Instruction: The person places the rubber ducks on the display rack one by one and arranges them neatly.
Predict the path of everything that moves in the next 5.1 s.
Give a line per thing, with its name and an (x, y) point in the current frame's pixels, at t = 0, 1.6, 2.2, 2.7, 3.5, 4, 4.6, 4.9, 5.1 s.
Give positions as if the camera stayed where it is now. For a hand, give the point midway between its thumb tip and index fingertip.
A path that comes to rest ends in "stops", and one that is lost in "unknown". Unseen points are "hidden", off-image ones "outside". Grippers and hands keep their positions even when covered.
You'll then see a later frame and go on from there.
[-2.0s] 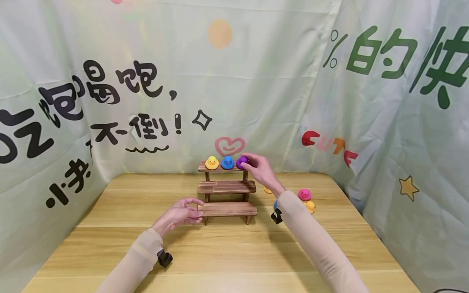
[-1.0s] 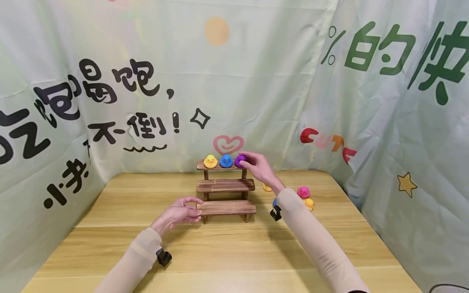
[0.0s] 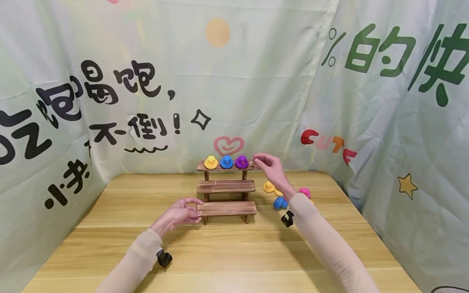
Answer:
pink rubber duck: hidden (291, 199) (291, 199) (291, 199) (291, 198) (291, 197) (289, 190) (286, 186) (286, 185)
right hand: (258, 159) (278, 174) (284, 184) (291, 189) (291, 194) (292, 194) (291, 187) (289, 183) (287, 181)

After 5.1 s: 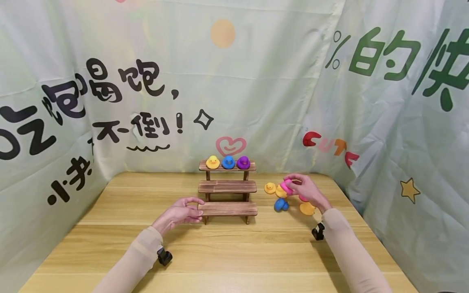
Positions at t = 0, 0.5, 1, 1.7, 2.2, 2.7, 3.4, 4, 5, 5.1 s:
pink rubber duck: (287, 186) (284, 184) (272, 183) (256, 190) (249, 190) (241, 189) (228, 184) (217, 185) (212, 184) (212, 184)
right hand: (289, 183) (284, 181) (274, 180) (255, 190) (247, 190) (237, 188) (227, 183) (219, 182) (213, 183) (213, 184)

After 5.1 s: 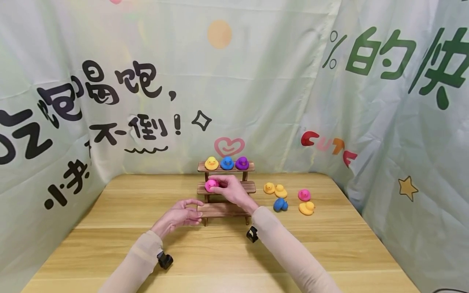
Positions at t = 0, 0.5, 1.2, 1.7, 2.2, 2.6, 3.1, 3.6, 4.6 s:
right hand: (212, 185) (211, 184) (211, 184) (221, 183) (236, 184) (245, 185) (256, 188) (266, 189) (281, 200)

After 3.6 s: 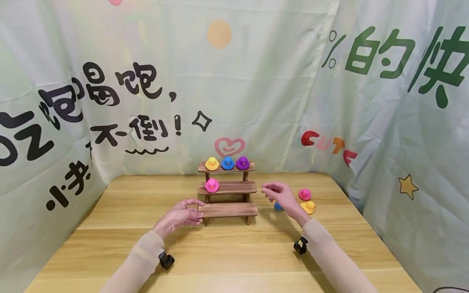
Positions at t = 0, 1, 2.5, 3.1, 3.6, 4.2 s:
blue rubber duck: (278, 206) (281, 204) (276, 199) (271, 197) (270, 196) (264, 193)
right hand: (267, 189) (282, 199) (279, 199) (275, 194) (273, 191) (269, 187)

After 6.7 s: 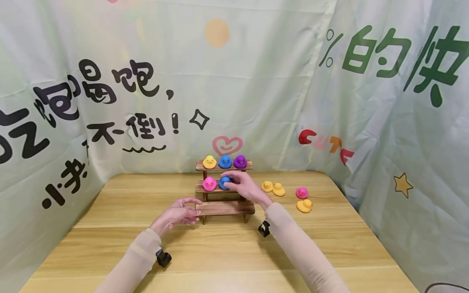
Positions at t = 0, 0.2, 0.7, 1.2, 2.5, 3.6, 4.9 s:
right hand: (226, 181) (226, 182) (225, 182) (225, 182) (250, 180) (281, 189) (303, 192)

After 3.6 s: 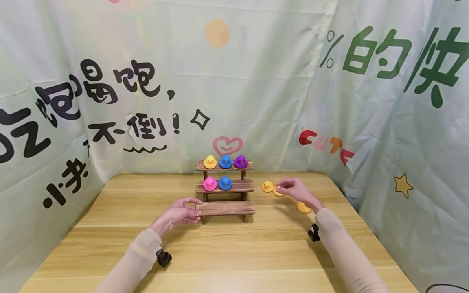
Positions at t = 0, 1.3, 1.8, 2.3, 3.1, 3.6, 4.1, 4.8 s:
pink rubber duck: hidden (302, 193) (302, 193) (301, 191) (281, 183) (275, 183) (266, 184) (254, 180)
right hand: (281, 189) (304, 193) (303, 195) (304, 188) (283, 183) (277, 183) (268, 183) (257, 179)

